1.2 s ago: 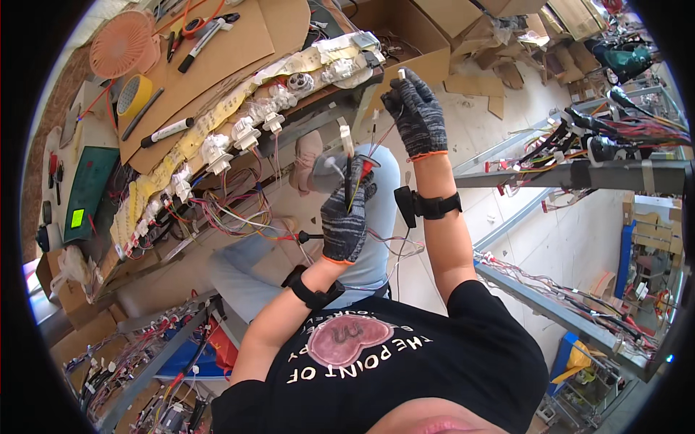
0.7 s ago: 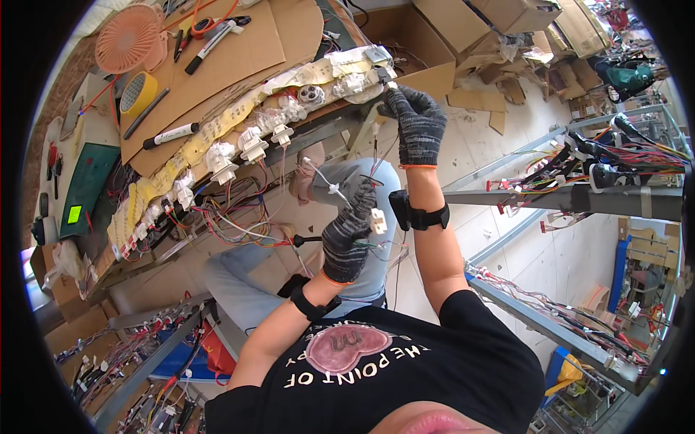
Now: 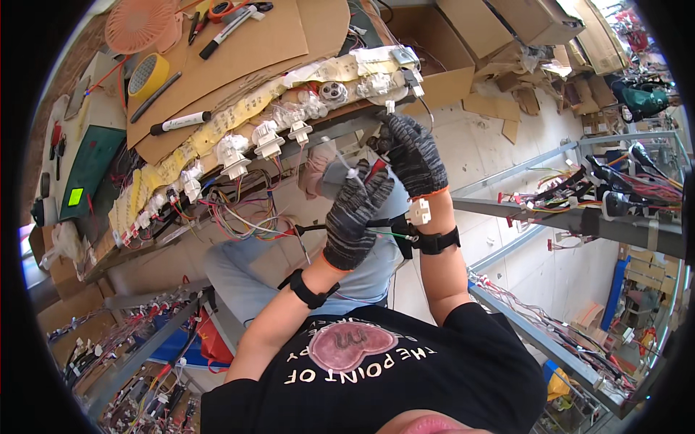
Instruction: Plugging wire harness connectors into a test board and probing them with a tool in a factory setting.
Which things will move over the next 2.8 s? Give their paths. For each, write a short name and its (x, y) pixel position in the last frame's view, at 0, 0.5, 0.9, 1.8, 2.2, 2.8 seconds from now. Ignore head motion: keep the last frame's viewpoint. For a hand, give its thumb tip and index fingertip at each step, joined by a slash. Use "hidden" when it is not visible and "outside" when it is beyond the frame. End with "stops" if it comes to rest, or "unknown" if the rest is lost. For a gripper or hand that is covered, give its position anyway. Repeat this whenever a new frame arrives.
wire harness with white connectors: (367, 201) (369, 201) (369, 196) (374, 188) (366, 181) (363, 184)
left hand: (381, 214)/(387, 183) (390, 222)/(394, 194) (384, 220)/(392, 191) (387, 207)/(395, 190) (379, 189)/(377, 171) (368, 197)/(370, 181)
right hand: (385, 131)/(382, 119) (395, 112)/(388, 114) (395, 113)/(389, 116) (391, 127)/(383, 123) (379, 114)/(369, 115) (378, 107)/(373, 113)

